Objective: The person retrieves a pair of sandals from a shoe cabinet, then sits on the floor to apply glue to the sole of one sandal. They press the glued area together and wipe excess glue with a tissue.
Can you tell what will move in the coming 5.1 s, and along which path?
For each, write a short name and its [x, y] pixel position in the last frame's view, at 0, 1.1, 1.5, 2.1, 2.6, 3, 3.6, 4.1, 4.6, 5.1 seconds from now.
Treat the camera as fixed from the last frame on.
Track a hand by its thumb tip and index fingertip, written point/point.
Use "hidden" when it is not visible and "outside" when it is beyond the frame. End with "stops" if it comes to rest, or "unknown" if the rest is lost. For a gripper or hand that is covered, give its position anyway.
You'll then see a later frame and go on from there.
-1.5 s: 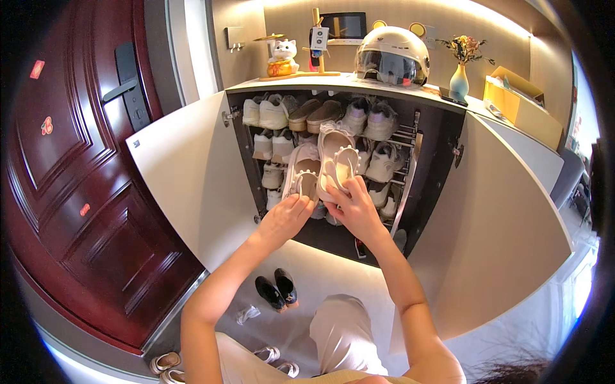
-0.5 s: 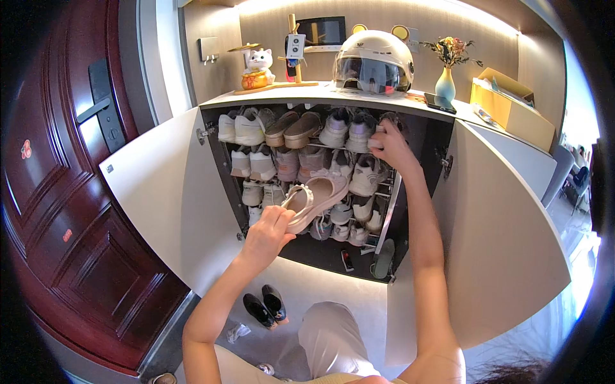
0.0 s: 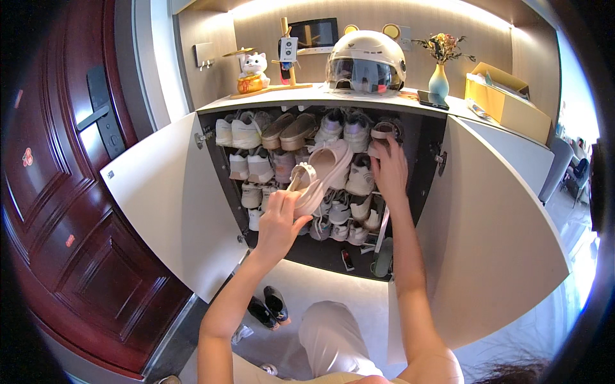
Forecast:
pink flat shoe with pearl strap: [319, 177] [379, 116] [363, 118] hidden hidden hidden hidden hidden [367, 121] [367, 121]
tan slide sandal with cream straps: outside outside outside outside outside outside outside [187, 367] [216, 324] [258, 223]
tan slide sandal with cream straps: [166, 383] [166, 383] [166, 383] [166, 383] [166, 383] [173, 383] outside [168, 341] [247, 313] [300, 222]
left hand: [311, 217]/[301, 195] [334, 210]/[334, 196] [312, 236]/[310, 225] outside/[154, 381] outside outside outside [174, 356]/[173, 355] [232, 313]/[234, 303] [259, 259]/[272, 246]
right hand: [376, 159]/[380, 147] [388, 109]/[387, 118] [371, 133]/[374, 124] [174, 358]/[165, 356] [189, 361]/[191, 360] [197, 354]/[198, 354] [197, 360]/[197, 359] [196, 360]/[183, 351] [244, 315]/[250, 311] [273, 231]/[283, 238]

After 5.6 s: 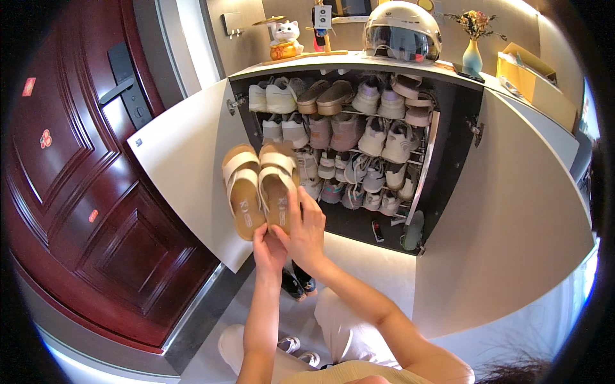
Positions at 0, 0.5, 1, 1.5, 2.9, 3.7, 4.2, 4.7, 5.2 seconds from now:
tan slide sandal with cream straps: [244, 191] [262, 170] [299, 100] [310, 90] hidden hidden hidden hidden hidden
tan slide sandal with cream straps: [279, 187] [298, 174] [336, 97] [339, 90] hidden hidden hidden hidden hidden
beige strapped sport sandal: [307, 360] [307, 360] [307, 360] [307, 360] [307, 360] [276, 339] [281, 343] stops
beige strapped sport sandal: [288, 345] [288, 345] [288, 345] hidden [281, 350] [290, 321] [298, 328] [305, 330] [305, 330]
left hand: [262, 229]/[273, 217] [270, 208]/[279, 199] [300, 112]/[307, 112] [298, 94]/[309, 107] [260, 342]/[264, 347] [276, 355]/[277, 354] [289, 351]/[284, 347] [279, 342]/[280, 344] [289, 330]/[290, 330]
right hand: [278, 227]/[288, 197] [306, 205]/[320, 183] [335, 112]/[348, 105] [334, 96]/[346, 91] [284, 339]/[282, 336] [288, 335]/[287, 332] [296, 343]/[296, 342] [292, 302]/[296, 300] [302, 285]/[308, 284]

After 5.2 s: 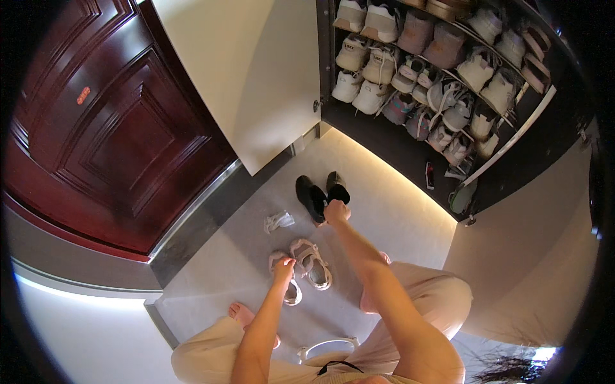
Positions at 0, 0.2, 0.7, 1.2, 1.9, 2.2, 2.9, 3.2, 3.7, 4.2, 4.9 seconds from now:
black ankle boot: [311, 200] [315, 202] [342, 159] [384, 147] [379, 134] [378, 137] [351, 125] [358, 124] [357, 121] [357, 121] hidden
black ankle boot: [337, 192] [339, 193] [367, 160] [401, 147] [397, 137] [399, 143] [393, 144] [388, 139] [385, 134] [385, 134] hidden
white cabinet door with corner sticker: [250, 72] [250, 72] [250, 72] [250, 72] [250, 72] [250, 72] [250, 72] [250, 72] [250, 72] [237, 58] [388, 63]
left hand: [294, 260]/[295, 261] [301, 249]/[301, 250] [332, 221]/[329, 212] [342, 216]/[345, 214] [368, 170]/[359, 158] [380, 160]/[363, 145] [349, 128]/[348, 136] [352, 124]/[351, 125] [322, 144]/[317, 132] [223, 118]/[219, 119] [349, 221]/[357, 207]
right hand: [325, 210]/[330, 210] [332, 205]/[337, 205] [364, 152]/[365, 161] [388, 153]/[388, 158] [388, 146]/[397, 138] [385, 159]/[410, 153] [387, 148]/[389, 152] [378, 137]/[379, 141] [369, 147]/[363, 153] [356, 176]/[348, 177] [378, 226]/[387, 199]

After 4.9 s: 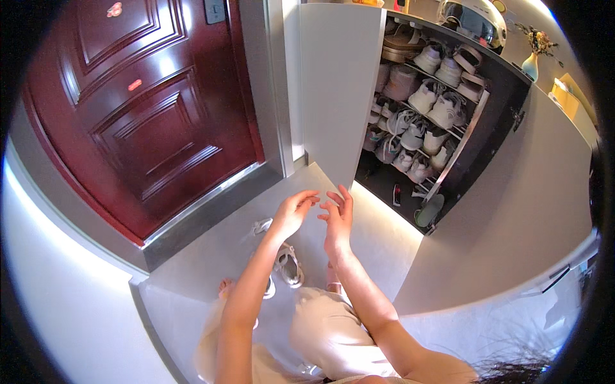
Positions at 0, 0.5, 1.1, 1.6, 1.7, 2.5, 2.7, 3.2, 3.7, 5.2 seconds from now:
white cabinet door with corner sticker: [338, 91] [355, 91] stops
plain white cabinet door: [509, 211] [536, 219] [429, 169] [437, 129] stops
shoe glue tube: hidden hidden hidden hidden hidden [519, 83] [329, 292] [316, 280] [347, 240] [320, 223]
small white glue cap: hidden hidden hidden hidden hidden hidden hidden hidden [312, 280] [283, 255]
left hand: [310, 200]/[318, 192] [327, 291]/[333, 281] [356, 345]/[364, 324] [377, 266]/[400, 245] [390, 253]/[412, 234] [300, 293]/[264, 261] [287, 302]/[277, 275] [280, 313]/[259, 292] [305, 279]/[298, 278] [274, 245]/[283, 257]
right hand: [330, 202]/[340, 187] [407, 332]/[432, 325] [384, 256]/[409, 218] [548, 85]/[548, 86] [547, 88]/[546, 90] [517, 95]/[507, 59] [367, 301]/[330, 283] [314, 278]/[286, 273] [350, 232]/[324, 229] [318, 225]/[300, 212]

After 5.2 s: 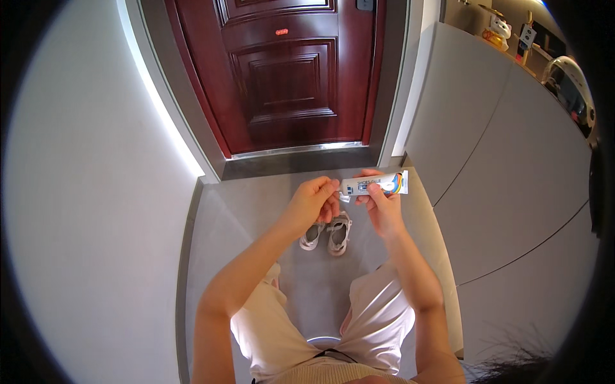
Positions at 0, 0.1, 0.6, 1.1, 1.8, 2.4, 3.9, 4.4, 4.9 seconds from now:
beige strapped sport sandal: [311, 236] [311, 236] [311, 236] [311, 236] [311, 236] [311, 236] [314, 229] [324, 205] [368, 207]
shoe glue tube: [374, 184] [371, 186] [377, 188] [370, 194] [375, 191] [375, 195] [391, 198] [399, 192] [434, 180]
small white glue cap: [335, 187] [332, 190] [338, 196] [334, 212] [332, 206] [338, 204] [321, 267] stops
left hand: [334, 179]/[335, 194] [329, 181]/[331, 199] [336, 188]/[336, 206] [330, 204]/[340, 214] [332, 210]/[334, 209] [335, 209]/[340, 207] [318, 236]/[315, 231] [323, 204]/[325, 205] [353, 212]/[367, 215]
right hand: [371, 183]/[364, 170] [369, 184]/[362, 171] [371, 187]/[367, 180] [366, 190]/[361, 191] [375, 185]/[368, 187] [381, 184]/[368, 189] [392, 191]/[386, 194] [400, 185]/[394, 182] [432, 173]/[438, 164]

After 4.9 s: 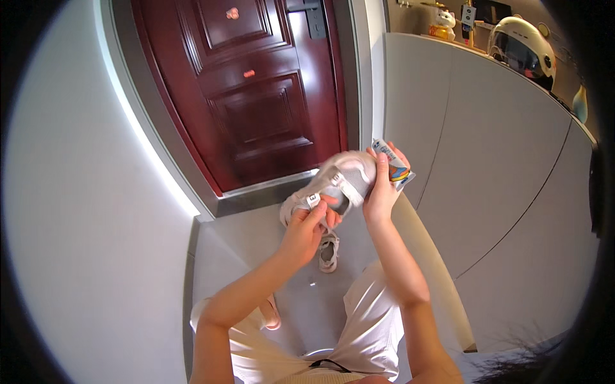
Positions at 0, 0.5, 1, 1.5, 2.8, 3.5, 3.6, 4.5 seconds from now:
beige strapped sport sandal: [329, 190] [331, 204] [342, 219] [349, 221] stops
shoe glue tube: [392, 163] [389, 154] [354, 156] [380, 187] [363, 181] [360, 186] [360, 187] [357, 193]
left hand: [321, 202]/[335, 203] [316, 253]/[324, 249] [330, 187]/[337, 195] [327, 189]/[335, 194] [334, 193]/[336, 196] stops
right hand: [386, 156]/[394, 149] [374, 139]/[386, 136] [343, 151]/[347, 143] [371, 194]/[375, 172] [354, 186]/[356, 173] [351, 190]/[353, 175] [350, 191]/[354, 175] [350, 197]/[352, 181]

